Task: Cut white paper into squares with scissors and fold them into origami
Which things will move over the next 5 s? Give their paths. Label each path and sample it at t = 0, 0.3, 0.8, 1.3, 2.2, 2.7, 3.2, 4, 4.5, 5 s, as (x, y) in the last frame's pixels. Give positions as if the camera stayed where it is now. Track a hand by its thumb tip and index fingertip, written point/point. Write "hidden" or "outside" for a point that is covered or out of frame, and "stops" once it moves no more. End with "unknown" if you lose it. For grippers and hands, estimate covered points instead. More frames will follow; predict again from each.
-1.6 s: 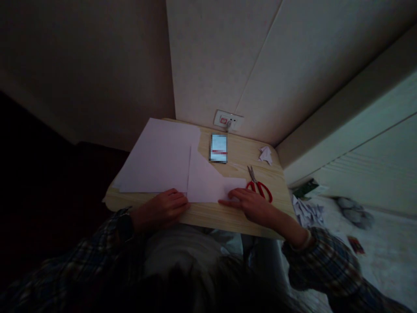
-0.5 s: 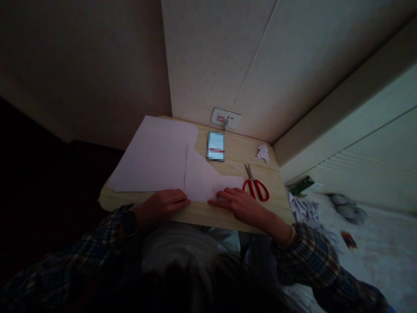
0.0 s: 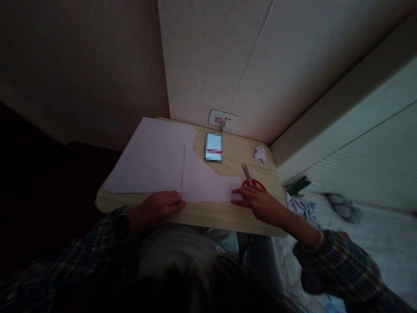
folded white paper sheet: (202, 183) (201, 182) (191, 178) (186, 185) (191, 185) (199, 180) (229, 124) (215, 92) (207, 96) (211, 94)
left hand: (178, 207)/(185, 207) (175, 185)/(187, 180) (160, 170)/(168, 154) (177, 193)/(190, 184) (178, 189)/(189, 181) (188, 177)/(190, 151) (216, 116)/(215, 121) (191, 76)/(188, 76) (188, 75)/(182, 78) (183, 71)/(179, 72)
right hand: (249, 202)/(229, 201) (225, 195)/(216, 173) (212, 187)/(208, 181) (209, 188)/(202, 188) (215, 168)/(215, 164) (221, 155)/(218, 156) (275, 68)/(256, 46) (255, 91)/(251, 100) (244, 96)/(242, 95) (244, 101)/(245, 101)

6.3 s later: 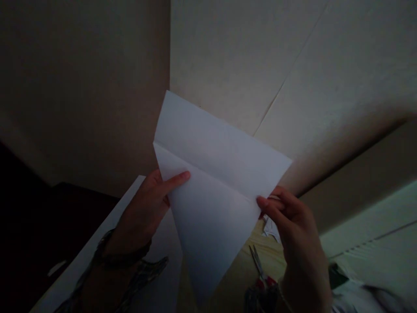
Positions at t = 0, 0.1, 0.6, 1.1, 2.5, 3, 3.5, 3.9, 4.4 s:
folded white paper sheet: (214, 181) (213, 181) (212, 190) (212, 182) (260, 158) (238, 166) (231, 162) (232, 161) (223, 171)
left hand: (195, 172)/(192, 165) (197, 174)/(193, 168) (198, 183)/(198, 176) (200, 186)/(198, 182) (207, 189)/(200, 204) (223, 201)/(218, 225) (227, 209)/(220, 213) (224, 199)/(218, 189) (210, 197)/(206, 182)
right hand: (258, 198)/(259, 201) (255, 199)/(254, 200) (263, 203)/(264, 214) (265, 206)/(268, 191) (309, 191)/(307, 188) (297, 192)/(294, 192) (294, 193)/(292, 190) (280, 194)/(282, 182) (304, 193)/(310, 180)

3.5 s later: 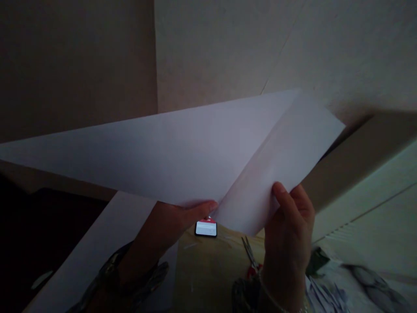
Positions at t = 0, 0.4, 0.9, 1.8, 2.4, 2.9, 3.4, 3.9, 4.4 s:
folded white paper sheet: (218, 156) (219, 156) (212, 166) (192, 182) (197, 212) (166, 168) (185, 153) (171, 139) (176, 128)
red-handled scissors: (254, 268) (254, 268) (254, 268) (254, 268) (254, 268) (254, 268) (256, 275) (254, 270) (230, 272)
left hand: (215, 202)/(209, 205) (212, 192)/(207, 183) (199, 191)/(195, 177) (180, 194)/(181, 192) (177, 193)/(178, 188) (170, 181)/(163, 177) (174, 162)/(168, 168) (180, 167)/(174, 169) (182, 173)/(174, 186)
right hand: (275, 182)/(274, 179) (263, 184)/(265, 174) (284, 182)/(290, 170) (264, 196)/(264, 185) (258, 199)/(255, 202) (274, 204)/(274, 196) (261, 277)/(262, 271) (257, 287)/(255, 279) (209, 293)/(212, 257)

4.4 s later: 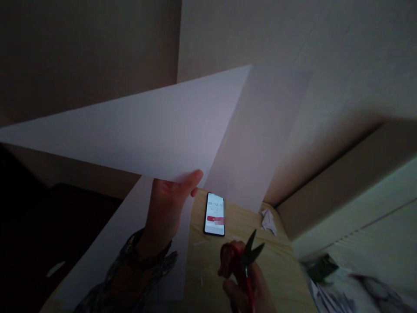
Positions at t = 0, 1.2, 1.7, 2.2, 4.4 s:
folded white paper sheet: (199, 132) (230, 181) (218, 202) (230, 167) (242, 218)
red-handled scissors: (244, 264) (226, 268) stops
left hand: (202, 172)/(195, 183) (206, 191)/(190, 200) (186, 175)/(183, 150) (178, 168)/(174, 175) (225, 209)/(231, 217)
right hand: (224, 283)/(224, 252) (241, 247)/(236, 230) (287, 200)/(272, 193) (286, 192)/(283, 190) unknown

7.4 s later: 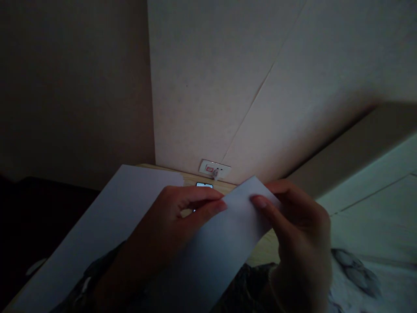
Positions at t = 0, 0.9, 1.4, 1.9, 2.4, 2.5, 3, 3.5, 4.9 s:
folded white paper sheet: (222, 243) (230, 214) (227, 234) (229, 233) (223, 228) (223, 227) (228, 231) (229, 241) (226, 249)
left hand: (222, 198)/(226, 214) (217, 183)/(221, 185) (230, 196)/(232, 179) (227, 203)/(227, 184) (221, 197)/(224, 182) (220, 197)/(224, 182) (230, 214)/(244, 211) (234, 217)/(246, 213) (228, 218)/(246, 221)
right hand: (252, 194)/(255, 201) (241, 190)/(242, 180) (235, 203)/(234, 191) (233, 205)/(234, 194) (249, 200)/(265, 170) (251, 201)/(270, 169) (248, 211)/(246, 215) (241, 215)/(244, 214) (241, 215)/(246, 217)

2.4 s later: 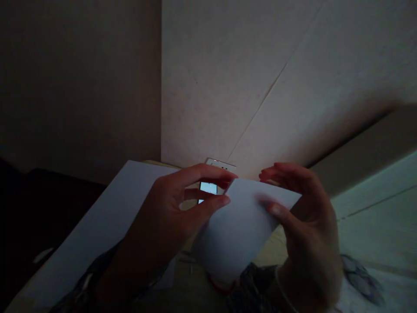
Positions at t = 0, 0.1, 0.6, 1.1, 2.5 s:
folded white paper sheet: (235, 226) (235, 225) (240, 230) (241, 240) (238, 247)
left hand: (232, 195)/(236, 180) (231, 195)/(236, 180) (242, 212)/(256, 210) (246, 215)/(258, 212) (240, 216)/(259, 220)
right hand: (261, 199)/(278, 169) (262, 201)/(284, 168) (261, 210)/(260, 214) (252, 214)/(257, 213) (253, 214)/(260, 216)

